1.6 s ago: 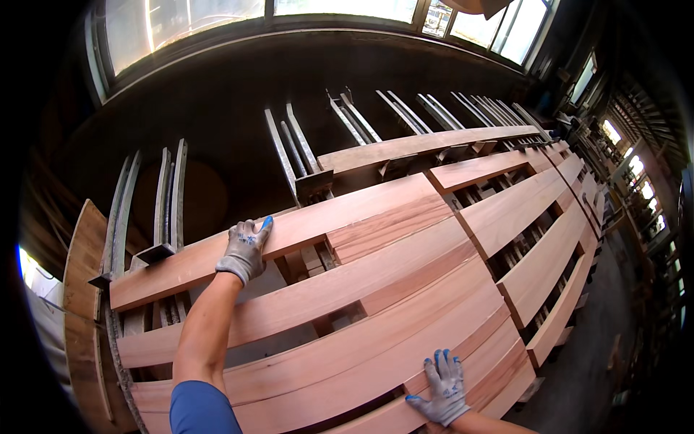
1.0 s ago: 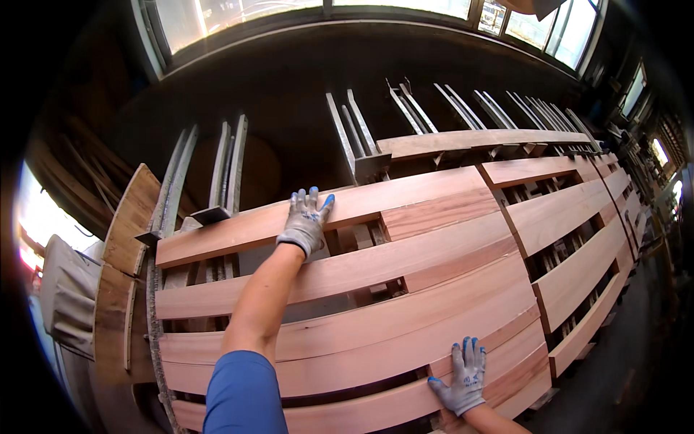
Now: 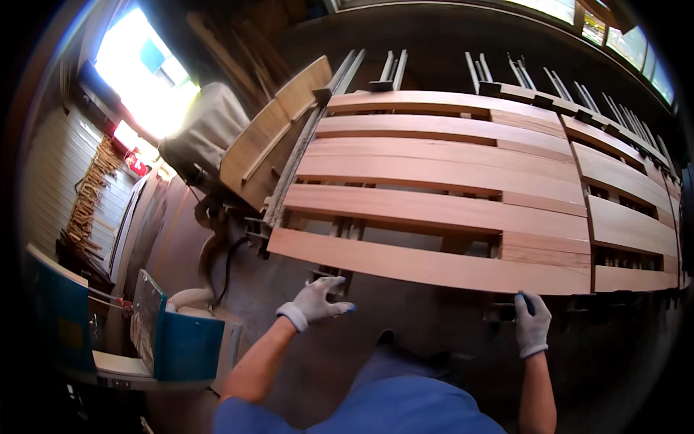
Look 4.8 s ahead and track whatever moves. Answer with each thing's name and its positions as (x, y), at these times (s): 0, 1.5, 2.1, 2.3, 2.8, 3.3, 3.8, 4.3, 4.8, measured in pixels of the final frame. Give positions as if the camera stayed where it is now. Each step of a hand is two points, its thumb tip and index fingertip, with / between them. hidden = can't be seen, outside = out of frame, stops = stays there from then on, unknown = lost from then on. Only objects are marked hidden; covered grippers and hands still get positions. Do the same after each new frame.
wooden clamp-turning handle: hidden (497, 356) (491, 342) (495, 332) (502, 334) (500, 336) (503, 336) (485, 335) (491, 347)
left hand: (351, 309)/(338, 279) (472, 368)/(490, 349) (470, 313)/(489, 301) (460, 329)/(462, 323) (468, 350)/(472, 344) (465, 349)/(476, 345) (503, 274)/(515, 262) (497, 286)/(512, 267) (498, 285)/(511, 268)
right hand: (519, 298)/(522, 292) (485, 352)/(496, 352) (503, 341)/(499, 348) (483, 335)/(491, 335) (482, 329)/(488, 333) (481, 331)/(489, 335) (524, 351)/(534, 335) (478, 354)/(455, 324) (490, 355)/(459, 333)

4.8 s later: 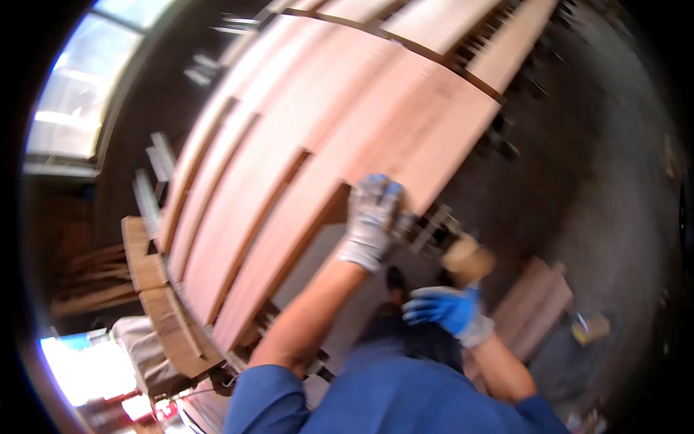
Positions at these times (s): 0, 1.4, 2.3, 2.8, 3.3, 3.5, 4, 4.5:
wooden clamp-turning handle: (466, 264) (471, 240) (453, 272) (452, 267) (443, 266) (463, 242) (469, 235) (472, 245)
right hand: (474, 269)/(425, 290) (514, 239)/(470, 238) (482, 257)/(441, 262) (477, 261)/(434, 271) (456, 265)/(430, 270) (491, 219)/(467, 210) (498, 238)/(465, 228) (496, 255)/(457, 247)

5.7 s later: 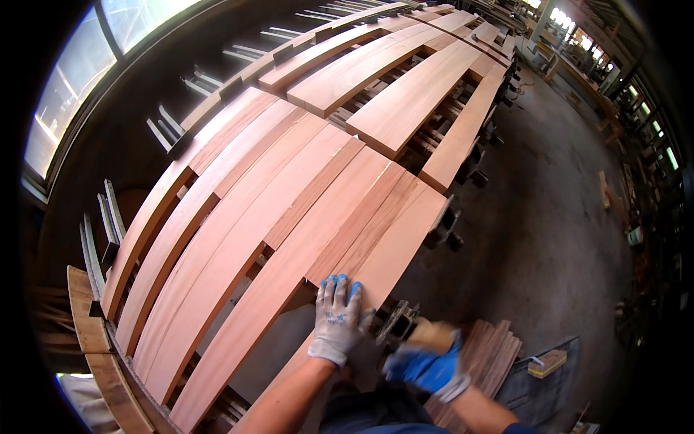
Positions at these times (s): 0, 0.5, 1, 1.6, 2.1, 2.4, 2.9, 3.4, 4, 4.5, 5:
wooden clamp-turning handle: (430, 339) (421, 315) (437, 331) (422, 319) (419, 325) (411, 347) (437, 334) (419, 354) (431, 328) (416, 324) (415, 336)
right hand: (446, 330)/(407, 338) (412, 330)/(397, 329) (473, 329)/(430, 342) (449, 280)/(452, 264) (391, 321)/(384, 323) (404, 371)/(394, 386) (448, 337)/(464, 332) (414, 296)/(413, 293) (442, 330)/(445, 333) (386, 361)/(370, 369) (441, 277)/(450, 292)

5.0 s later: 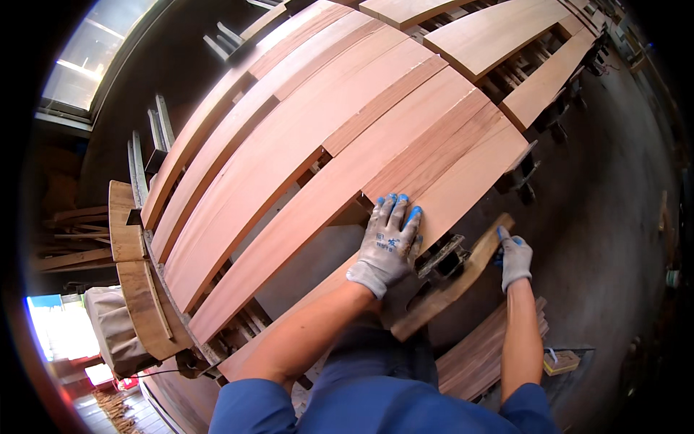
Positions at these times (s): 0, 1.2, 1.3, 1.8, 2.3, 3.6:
wooden clamp-turning handle: (458, 282) (479, 266) (459, 281) (458, 283) (456, 281) (453, 297)
right hand: (502, 226)/(506, 245) (432, 279)/(421, 281) (434, 314)/(405, 324) (501, 211)/(503, 227) (418, 322)/(396, 325) (440, 325)/(411, 335)

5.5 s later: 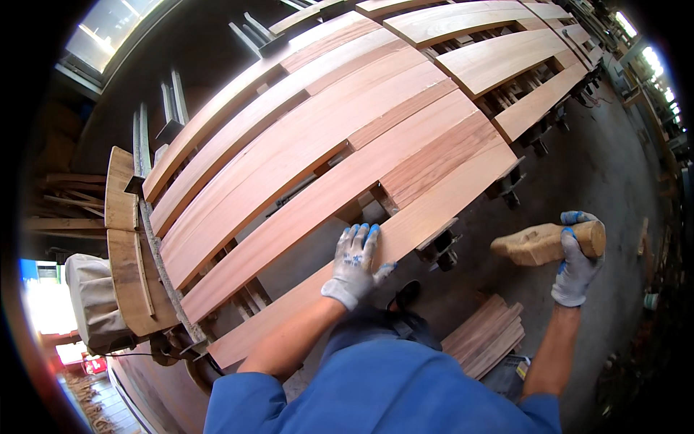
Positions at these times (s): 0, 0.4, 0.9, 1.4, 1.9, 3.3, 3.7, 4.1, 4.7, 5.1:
wooden clamp-turning handle: (539, 244) (502, 247) (511, 234) (515, 231) (510, 232) (452, 284) (437, 293) (440, 282) (428, 270) (407, 281)
right hand: (563, 234)/(577, 217) (514, 234)/(526, 222) (531, 221)/(544, 210) (536, 221)/(550, 208) (523, 227)/(538, 214) (492, 243)/(489, 239) (478, 238)/(475, 240) (477, 226)/(473, 227) (470, 230)/(472, 220) (444, 243)/(441, 234)

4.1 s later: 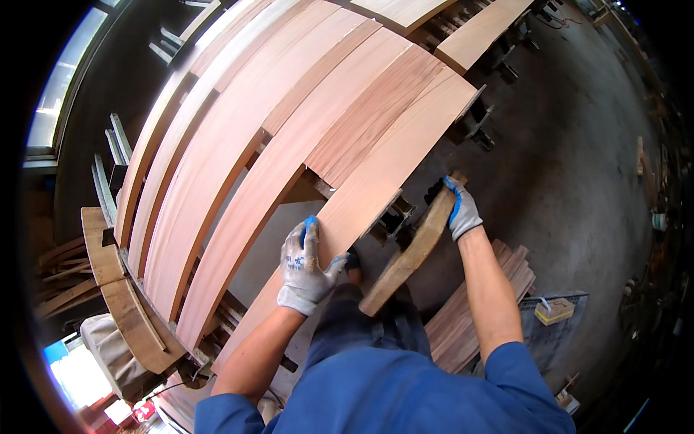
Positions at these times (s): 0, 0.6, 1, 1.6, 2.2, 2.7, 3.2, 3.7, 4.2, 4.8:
wooden clamp-turning handle: (418, 250) (400, 241) (385, 253) (401, 223) (428, 233) (438, 223) (443, 227) (448, 256) (421, 257) (407, 253)
left hand: (340, 257)/(312, 217) (333, 262)/(305, 225) (333, 259)/(305, 225) (331, 256)/(304, 221) (356, 249)/(328, 214) (356, 252)/(326, 217) (357, 261)/(324, 224) (355, 262)/(326, 226) (346, 268)/(307, 242) (373, 288)/(369, 275)
right hand: (447, 178)/(443, 180) (439, 184)/(440, 172) (416, 203)/(412, 193) (367, 254)/(374, 236) (446, 194)/(451, 194) (460, 167)/(468, 177) (469, 168)/(471, 172) (457, 185)/(460, 183) (431, 169)/(429, 175) (422, 179)/(429, 179)

